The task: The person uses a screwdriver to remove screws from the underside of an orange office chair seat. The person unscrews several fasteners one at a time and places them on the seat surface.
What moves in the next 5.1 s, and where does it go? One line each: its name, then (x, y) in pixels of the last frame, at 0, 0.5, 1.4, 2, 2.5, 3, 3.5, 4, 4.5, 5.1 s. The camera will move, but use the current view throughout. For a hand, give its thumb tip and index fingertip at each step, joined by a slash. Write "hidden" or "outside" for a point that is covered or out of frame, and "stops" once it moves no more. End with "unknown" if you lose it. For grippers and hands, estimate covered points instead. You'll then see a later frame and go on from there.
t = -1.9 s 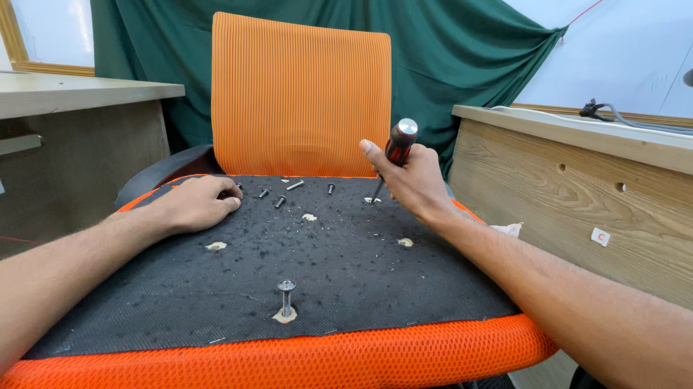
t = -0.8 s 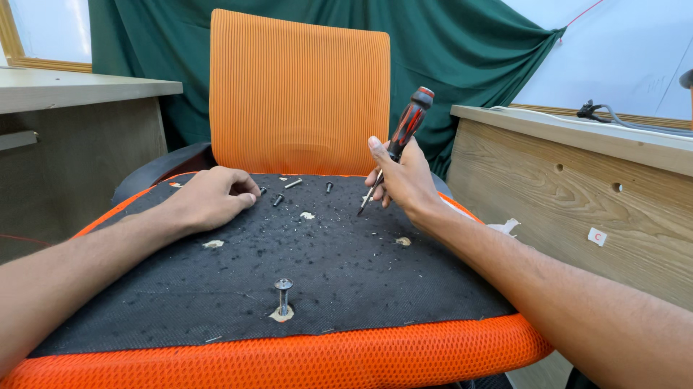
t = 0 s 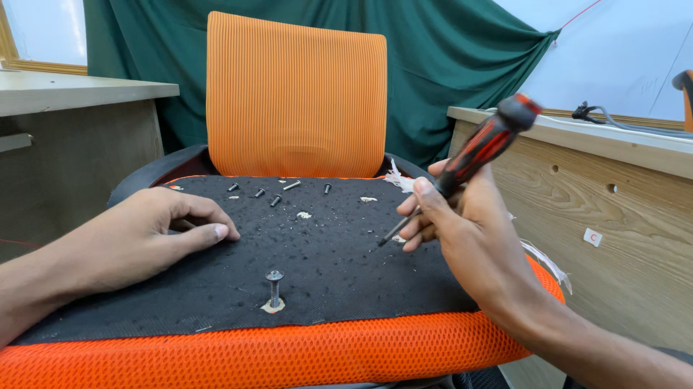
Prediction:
red and black screwdriver: (466, 168) (439, 191) (375, 165) (341, 155) (302, 149) (290, 149) (286, 149) (296, 150) (302, 153) (301, 154)
orange chair seat with black underside: (291, 247) (289, 241) (278, 256) stops
long silver screw: (274, 289) (274, 289) (281, 279) (286, 299) (284, 297) (284, 298) (279, 300) stops
left hand: (231, 231)/(233, 239) (230, 232)/(236, 228) (294, 281)/(290, 268) (297, 279)/(286, 272) (299, 278)/(289, 277) (295, 275)/(286, 279) (293, 276)/(273, 292) (296, 278)/(280, 286) stops
right hand: (424, 179)/(429, 170) (402, 213)/(406, 198) (323, 195)/(335, 192) (295, 191)/(316, 184) (278, 208)/(275, 217) (266, 213)/(267, 232) (262, 217)/(268, 230) (275, 213)/(271, 215) (286, 210)/(277, 212) (287, 212)/(280, 210)

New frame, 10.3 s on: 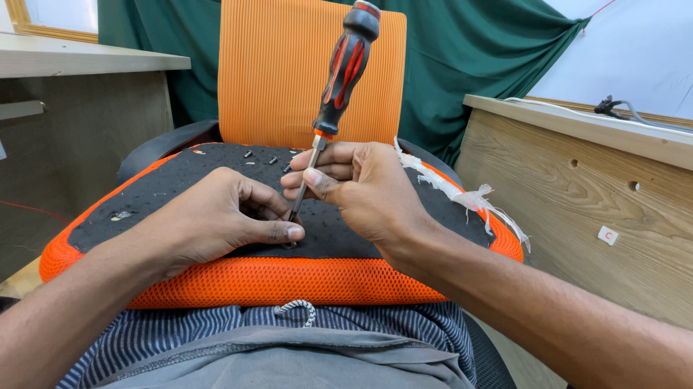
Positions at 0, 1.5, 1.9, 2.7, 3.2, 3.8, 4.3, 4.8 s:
red and black screwdriver: (328, 119) (308, 114) (302, 112) (332, 121) (324, 119) (332, 118) (333, 119) (323, 117)
right hand: (303, 171)/(293, 166) (297, 164)/(287, 163) (290, 167)/(284, 158) (310, 167)/(295, 161) (300, 168)/(290, 162) (305, 165)/(297, 164) (301, 173)/(305, 174) (299, 169)/(297, 168)

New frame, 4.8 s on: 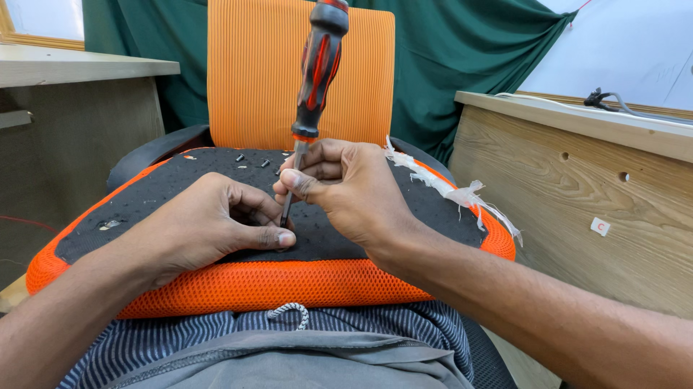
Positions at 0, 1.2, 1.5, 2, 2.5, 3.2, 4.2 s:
red and black screwdriver: (307, 120) (318, 123) (318, 123) (319, 125) (319, 125) (320, 126) (326, 130)
left hand: (296, 239)/(269, 251) (296, 241)/(277, 248) (295, 239)/(272, 249) (296, 242)/(279, 247) (295, 241)/(283, 245) (297, 241)/(275, 250) (297, 242)/(278, 248)
right hand: (286, 172)/(284, 172) (291, 175)/(288, 176) (293, 175)/(283, 176) (287, 183)/(287, 185) (291, 180)/(285, 181) (295, 180)/(292, 179) (303, 174)/(289, 179)

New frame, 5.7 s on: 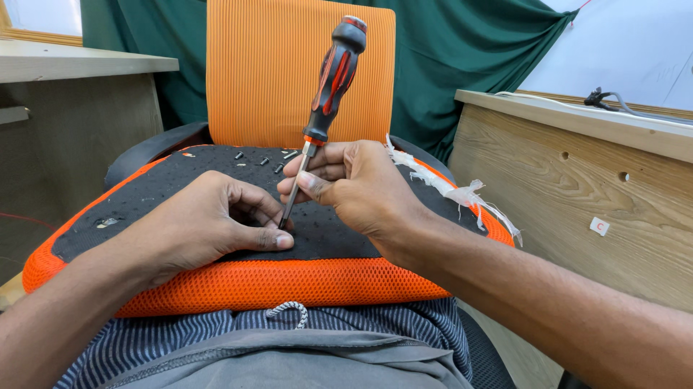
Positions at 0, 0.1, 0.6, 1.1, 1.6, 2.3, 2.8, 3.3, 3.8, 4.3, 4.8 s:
left hand: (295, 240)/(272, 248) (296, 241)/(272, 248) (295, 240)/(280, 245) (296, 239)/(284, 240) (292, 239)/(272, 245) (293, 242)/(279, 245) stops

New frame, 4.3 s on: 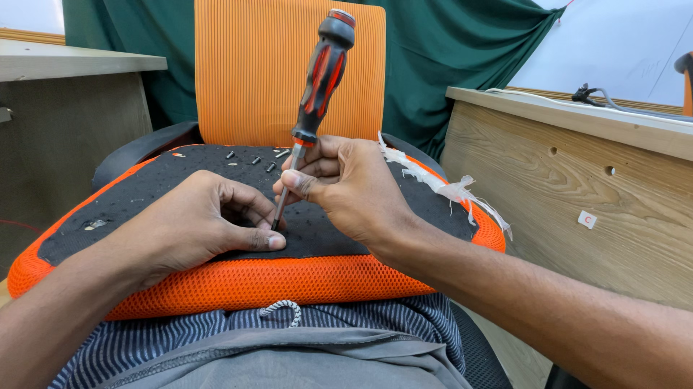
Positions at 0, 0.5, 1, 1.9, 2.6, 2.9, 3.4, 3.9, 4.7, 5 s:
red and black screwdriver: (307, 124) (299, 124) (302, 124) (291, 125) (306, 125) (298, 124) (306, 125) (310, 128) stops

